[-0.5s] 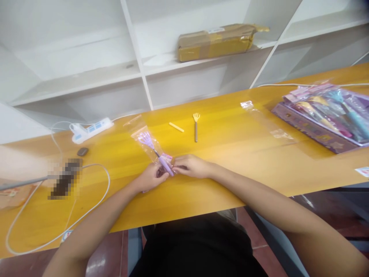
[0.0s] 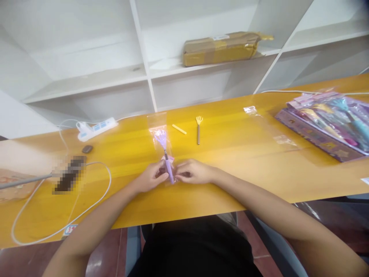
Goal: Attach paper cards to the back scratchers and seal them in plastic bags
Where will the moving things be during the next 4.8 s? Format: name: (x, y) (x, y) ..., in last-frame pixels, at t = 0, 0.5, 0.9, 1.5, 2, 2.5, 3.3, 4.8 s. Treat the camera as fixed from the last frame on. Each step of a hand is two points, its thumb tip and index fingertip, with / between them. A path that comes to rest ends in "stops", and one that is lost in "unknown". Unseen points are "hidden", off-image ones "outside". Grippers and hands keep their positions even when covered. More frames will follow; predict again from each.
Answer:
purple back scratcher in clear plastic bag: (165, 155) (157, 168) (165, 191) (169, 200) (171, 207) (174, 208) (174, 209) (176, 215)
small pink paper card: (170, 160) (170, 160) (171, 159) (184, 152) (166, 169) (169, 164) (174, 156) (177, 157)
left hand: (170, 174)/(172, 171) (146, 148)/(149, 152) (156, 154)/(157, 154) (165, 161)/(163, 154) (163, 157)/(165, 166) (166, 159)/(170, 160) (168, 165)/(166, 154) (168, 167)/(171, 157)
right hand: (177, 179)/(178, 182) (177, 167)/(174, 168) (174, 167)/(171, 161) (182, 156)/(181, 152) (172, 181)/(164, 178) (175, 163)/(168, 158) (177, 157)/(176, 153) (182, 155)/(183, 154)

